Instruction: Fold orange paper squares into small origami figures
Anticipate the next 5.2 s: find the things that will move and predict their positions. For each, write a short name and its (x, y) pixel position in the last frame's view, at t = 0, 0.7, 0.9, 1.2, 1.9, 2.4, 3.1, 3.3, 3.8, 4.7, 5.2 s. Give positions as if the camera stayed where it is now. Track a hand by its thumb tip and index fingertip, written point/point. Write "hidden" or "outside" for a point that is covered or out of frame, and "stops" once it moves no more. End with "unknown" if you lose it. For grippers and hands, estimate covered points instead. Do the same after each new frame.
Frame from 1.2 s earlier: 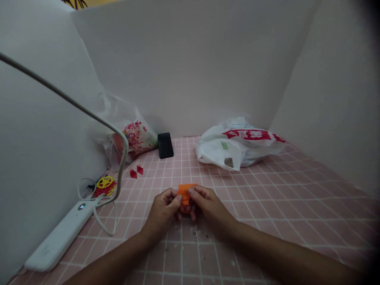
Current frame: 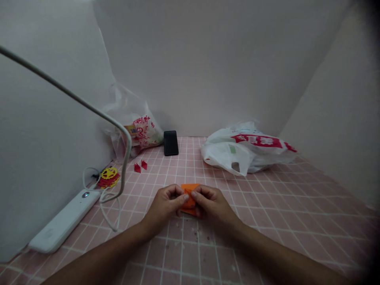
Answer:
left hand: (190, 196)/(184, 201) (189, 193)/(186, 200) (189, 193)/(185, 200) (189, 194)/(185, 200) (189, 193)/(184, 198) (185, 190)/(181, 200) (188, 191)/(185, 200) (188, 192)/(184, 202) (192, 197)/(183, 202) (187, 192)/(182, 200) (192, 199)/(196, 192)
right hand: (189, 191)/(194, 202) (190, 192)/(194, 204) (190, 192)/(193, 204) (189, 193)/(193, 205) (185, 200)/(187, 204) (185, 201)/(189, 204) (186, 198)/(189, 207) (188, 197)/(190, 207) (189, 193)/(195, 203) (185, 198)/(192, 206) (192, 201)/(190, 202)

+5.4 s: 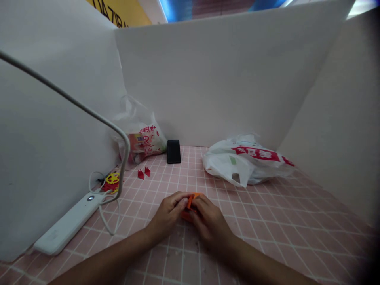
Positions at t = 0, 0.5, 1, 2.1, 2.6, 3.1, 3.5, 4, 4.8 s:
left hand: (190, 199)/(196, 199) (190, 196)/(194, 208) (191, 201)/(188, 198) (186, 200)/(187, 201) stops
right hand: (190, 211)/(187, 212) (195, 201)/(196, 205) (192, 205)/(193, 201) (194, 207)/(192, 206) (194, 203)/(194, 200) (192, 199)/(195, 205) (192, 200)/(195, 205) (194, 200)/(195, 204) (195, 203)/(192, 203)

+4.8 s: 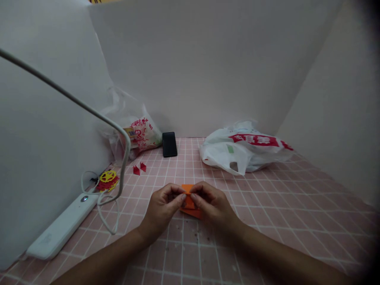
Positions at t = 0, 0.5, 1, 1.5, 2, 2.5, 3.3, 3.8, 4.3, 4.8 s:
right hand: (191, 196)/(189, 197) (192, 193)/(191, 196) (193, 195)/(190, 193) (192, 194)/(192, 194) (194, 189)/(190, 191) (190, 192)/(191, 196) (192, 193)/(190, 193) (195, 204)/(187, 186) (188, 198)/(188, 196) (189, 196)/(189, 198)

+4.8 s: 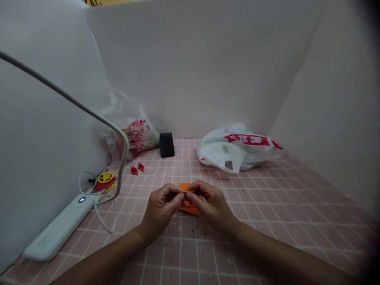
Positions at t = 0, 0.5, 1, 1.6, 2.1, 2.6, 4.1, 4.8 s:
left hand: (183, 194)/(183, 197) (184, 196)/(183, 198) (182, 194)/(182, 199) (183, 191)/(178, 190) (185, 196)/(185, 190) (184, 195)/(184, 195) (182, 195)/(178, 197) (181, 194)/(177, 196)

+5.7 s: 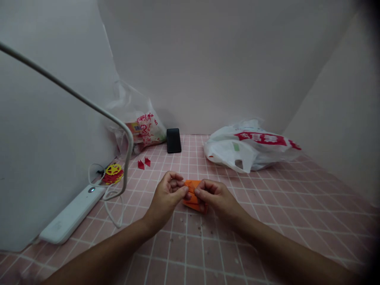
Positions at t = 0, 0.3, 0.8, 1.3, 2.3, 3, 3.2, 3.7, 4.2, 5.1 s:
left hand: (189, 186)/(181, 181) (192, 189)/(185, 180) (189, 185)/(184, 176) (195, 191)/(189, 188) (195, 189)/(194, 198) (198, 194)/(196, 197) (198, 194)/(194, 197) (198, 193)/(195, 200) (194, 194)/(193, 201) (192, 185)/(189, 194)

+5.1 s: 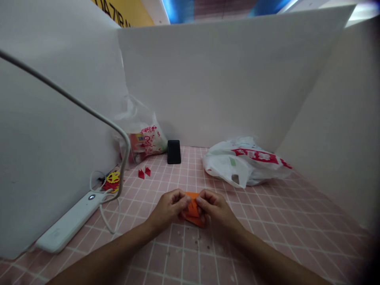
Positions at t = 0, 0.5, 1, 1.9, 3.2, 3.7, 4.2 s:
left hand: (191, 197)/(187, 206) (195, 205)/(192, 210) (193, 200)/(192, 208) (194, 202)/(190, 206) (192, 202)/(187, 200) (190, 202)/(191, 206) (190, 205)/(189, 208)
right hand: (194, 197)/(199, 206) (194, 198)/(197, 206) (195, 196)/(196, 205) (193, 202)/(194, 205) (191, 203)/(193, 206) (195, 206)/(195, 209) (194, 207)/(194, 209)

